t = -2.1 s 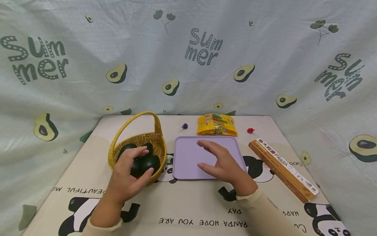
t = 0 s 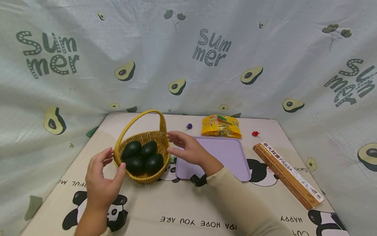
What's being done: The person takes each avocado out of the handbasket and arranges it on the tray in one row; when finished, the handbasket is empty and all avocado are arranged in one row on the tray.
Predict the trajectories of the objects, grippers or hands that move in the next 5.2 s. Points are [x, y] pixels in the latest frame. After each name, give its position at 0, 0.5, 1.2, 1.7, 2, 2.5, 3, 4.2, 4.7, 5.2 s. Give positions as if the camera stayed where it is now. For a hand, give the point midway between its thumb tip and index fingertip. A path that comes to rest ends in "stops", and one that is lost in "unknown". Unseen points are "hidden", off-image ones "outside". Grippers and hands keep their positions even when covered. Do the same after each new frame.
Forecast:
dark green avocado: [149, 149] [149, 149] [149, 149] [149, 149] [149, 149] [149, 149] [146, 152] [146, 144] [148, 140] [156, 136]
left hand: [115, 156] [116, 157] [118, 160] [118, 163] stops
right hand: [165, 141] [153, 140] [149, 137] [146, 138] [144, 140] [140, 146] [141, 147] [139, 144] [143, 141] [152, 136]

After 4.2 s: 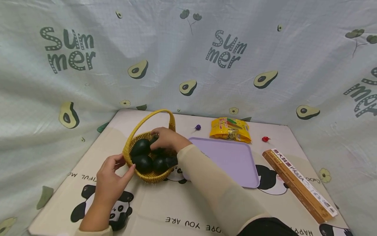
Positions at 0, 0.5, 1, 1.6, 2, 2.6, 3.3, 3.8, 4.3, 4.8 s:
dark green avocado: [157, 144] [159, 139] [167, 136] [177, 138] [181, 140] [189, 145] [190, 151] [191, 152] stops
right hand: [148, 142] [152, 140] [161, 135] [172, 137] [176, 139] [184, 144] [186, 150] [188, 152] [188, 152] [189, 147]

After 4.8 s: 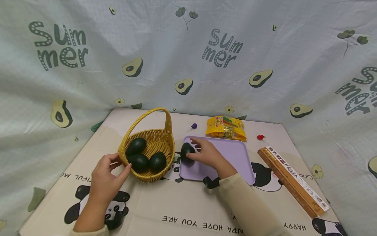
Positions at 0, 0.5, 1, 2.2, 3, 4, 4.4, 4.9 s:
right hand: [186, 146] [182, 141] [174, 137] [155, 145] [148, 151] [149, 158] stops

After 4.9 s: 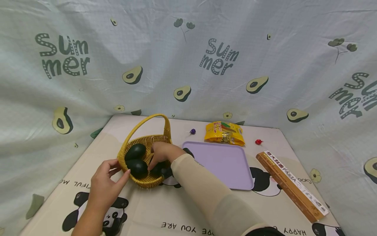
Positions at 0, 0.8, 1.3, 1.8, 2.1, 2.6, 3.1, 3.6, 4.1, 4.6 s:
dark green avocado: [157, 168] [155, 157] [155, 154] [155, 148] [157, 146] [164, 146] [173, 145] [184, 144] [192, 144] [196, 147]
right hand: [146, 161] [146, 155] [146, 150] [147, 149] [150, 147] [156, 145] [166, 145] [177, 144] [186, 143] [191, 146]

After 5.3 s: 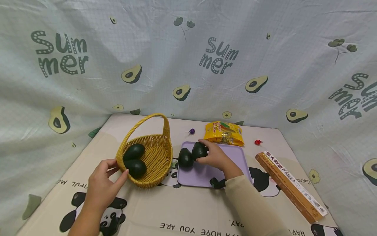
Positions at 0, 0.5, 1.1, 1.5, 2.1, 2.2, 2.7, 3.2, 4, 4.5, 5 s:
dark green avocado: [200, 151] [201, 155] [201, 157] [200, 158] [201, 159] [221, 151] stops
right hand: [194, 150] [196, 153] [197, 157] [196, 156] [197, 151] [198, 150] [197, 146] [188, 141] [166, 142] [153, 146] [145, 151]

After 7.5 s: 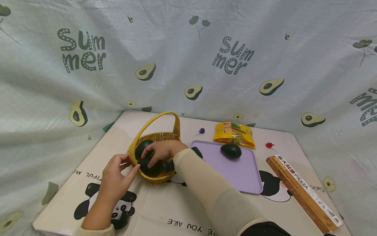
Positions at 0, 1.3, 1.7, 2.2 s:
dark green avocado: [150, 166] [169, 152] [179, 151] [195, 144]
right hand: [142, 163] [161, 152] [172, 153] [188, 144]

